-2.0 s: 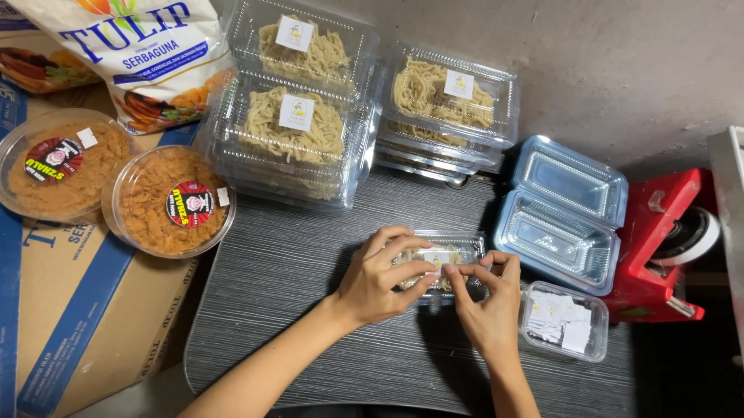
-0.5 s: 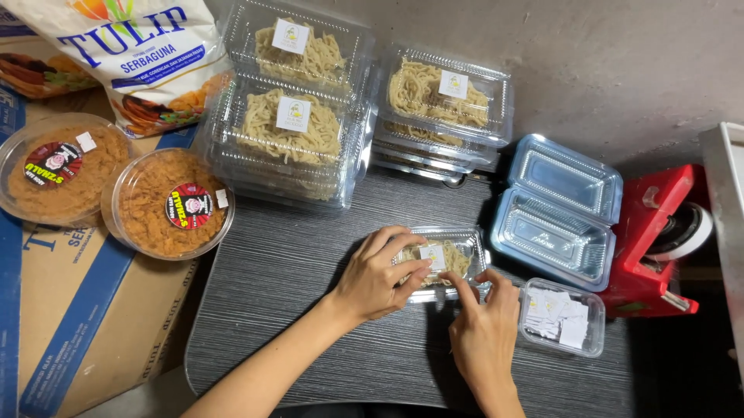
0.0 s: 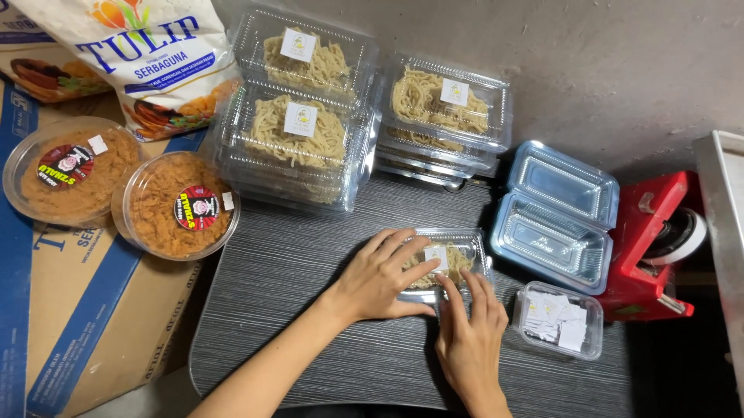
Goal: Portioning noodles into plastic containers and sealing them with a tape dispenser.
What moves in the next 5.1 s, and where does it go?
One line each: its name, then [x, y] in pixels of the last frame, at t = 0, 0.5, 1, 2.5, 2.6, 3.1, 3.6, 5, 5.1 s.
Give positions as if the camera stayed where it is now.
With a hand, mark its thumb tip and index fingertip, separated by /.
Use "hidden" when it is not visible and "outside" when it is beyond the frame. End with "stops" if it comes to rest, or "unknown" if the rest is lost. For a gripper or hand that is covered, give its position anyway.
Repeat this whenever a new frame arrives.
small labelled clear container of noodles: [437, 266] [426, 235] [409, 201] [398, 202] stops
open clear plastic clamshell container: [556, 218] [556, 218] [556, 218] [556, 218] [563, 219] [563, 218] [562, 217] [436, 316] [433, 321]
left hand: [435, 315]/[438, 261] [416, 271]/[418, 236] [394, 234]/[389, 208] [489, 268]/[505, 255] [488, 268]/[504, 255] [489, 271]/[520, 248] [514, 277]/[518, 248] [420, 279]/[394, 236] [417, 276]/[403, 243]
right hand: [443, 306]/[442, 277] [437, 290]/[415, 249] [417, 260]/[393, 214] [534, 249]/[529, 252] [542, 242]/[537, 246] [537, 244]/[534, 240] [580, 235]/[569, 230] [423, 386]/[447, 350] [482, 354]/[496, 336]

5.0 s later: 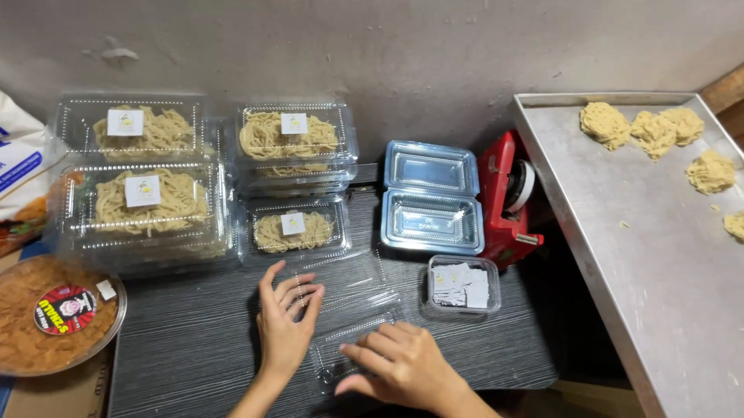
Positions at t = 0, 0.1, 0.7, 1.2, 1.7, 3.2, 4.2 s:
open clear plastic clamshell container: [345, 322] [349, 327] [370, 345] stops
clump of yellow noodles: hidden hidden hidden outside outside outside [421, 306]
left hand: [320, 294]/[285, 264] [316, 292]/[295, 267] [309, 277]/[292, 255] [530, 333]/[534, 325] outside outside/[699, 400] [372, 274]/[426, 269]
right hand: [331, 390]/[345, 350] [363, 341]/[370, 321] outside outside outside outside [417, 218]/[444, 229]

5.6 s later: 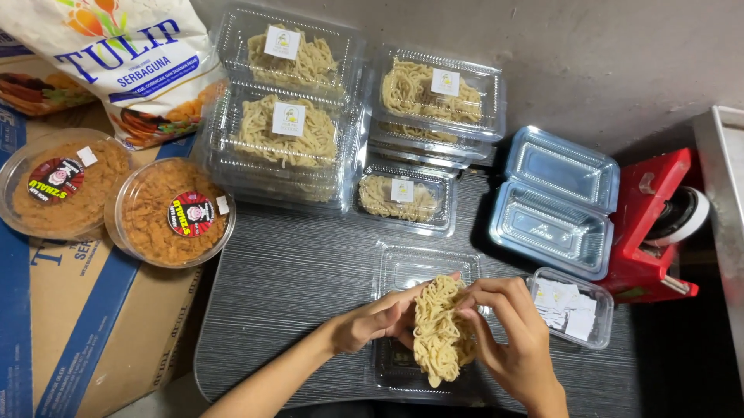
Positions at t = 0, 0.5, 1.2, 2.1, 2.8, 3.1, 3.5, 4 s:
clump of yellow noodles: [443, 329] [441, 324] [433, 315] [430, 311] [432, 301] [434, 309] [432, 298] [439, 316]
left hand: [401, 309]/[455, 275] [397, 310]/[443, 276] [381, 295]/[440, 265] [388, 297]/[428, 264] [387, 300]/[430, 258] [396, 311]/[437, 263] [394, 306]/[429, 255] [406, 323]/[448, 270]
right hand: [460, 309]/[462, 303] [456, 318]/[459, 305] [468, 327]/[470, 318] [457, 348]/[468, 343] [427, 345]/[436, 340] [458, 331]/[467, 327] [435, 336]/[444, 334] [448, 332]/[462, 313]

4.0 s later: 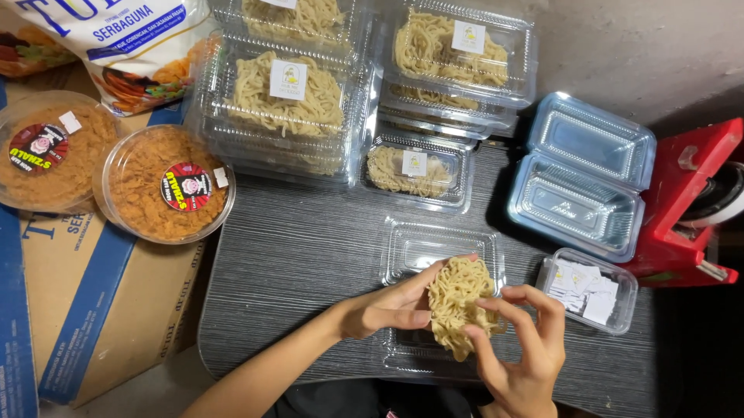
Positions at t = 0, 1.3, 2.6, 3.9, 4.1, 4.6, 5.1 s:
clump of yellow noodles: [462, 305] [449, 301] [444, 336] [450, 314] [449, 316] [452, 317] [450, 305]
left hand: [429, 316]/[473, 256] [417, 297]/[468, 247] [428, 322]/[470, 287] [426, 319]/[472, 264] [426, 312]/[480, 267] [429, 315]/[478, 270] [423, 298]/[471, 257]
right hand: [470, 321]/[486, 302] [467, 324]/[471, 313] [450, 325]/[461, 309] [475, 308]/[479, 276] [470, 300]/[473, 291] [468, 298]/[481, 299] [446, 335]/[450, 335]

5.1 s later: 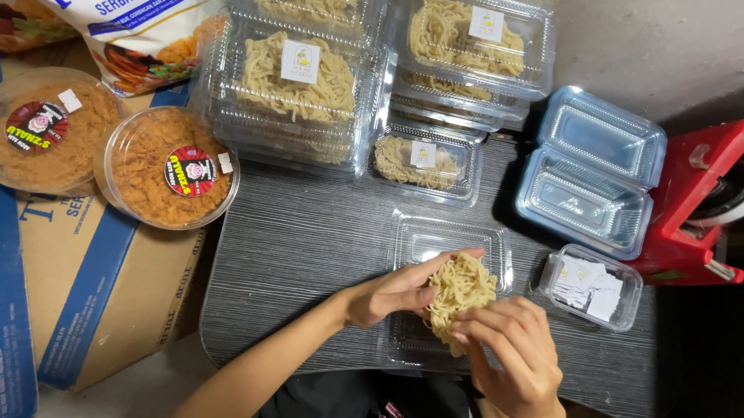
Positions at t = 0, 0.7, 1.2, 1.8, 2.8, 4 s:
clump of yellow noodles: [460, 298] [459, 312] [462, 313] [459, 309] [461, 317] [458, 304]
left hand: [436, 290]/[481, 250] [442, 304]/[486, 264] [442, 299]/[482, 265] [449, 303]/[485, 262] [454, 301]/[478, 292] [448, 325]/[475, 284]
right hand: [456, 328]/[459, 329] [465, 322]/[463, 315] [466, 317]/[465, 306] [456, 308]/[466, 298] [465, 302]/[475, 289] [502, 291]/[499, 272]

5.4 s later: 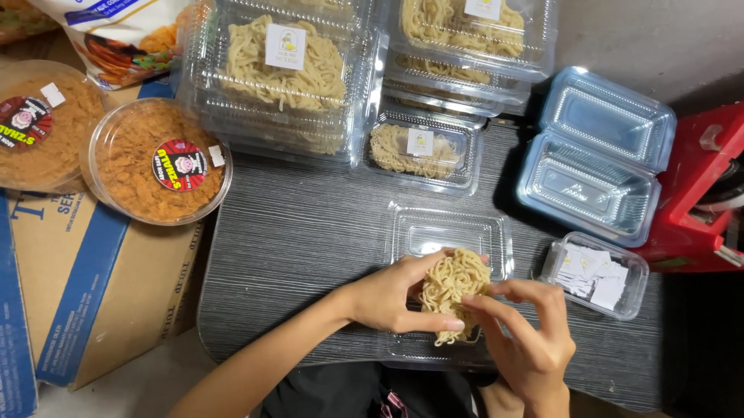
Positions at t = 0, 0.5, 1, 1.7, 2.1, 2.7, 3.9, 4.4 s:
clump of yellow noodles: [455, 295] [452, 297] [457, 291] [451, 298] [463, 286] [449, 326] stops
left hand: [458, 328]/[487, 261] [454, 290]/[457, 291] [445, 302]/[478, 254] [456, 294]/[472, 279] [448, 303]/[471, 254] [437, 324]/[434, 284] [451, 374]/[435, 305] [451, 373]/[441, 310]
right hand: [474, 298]/[470, 295] [477, 303]/[482, 288] [485, 300]/[492, 280] [489, 310]/[492, 309] [481, 310]/[492, 272] [478, 345]/[477, 309] [454, 329]/[488, 290] [454, 334]/[490, 293]

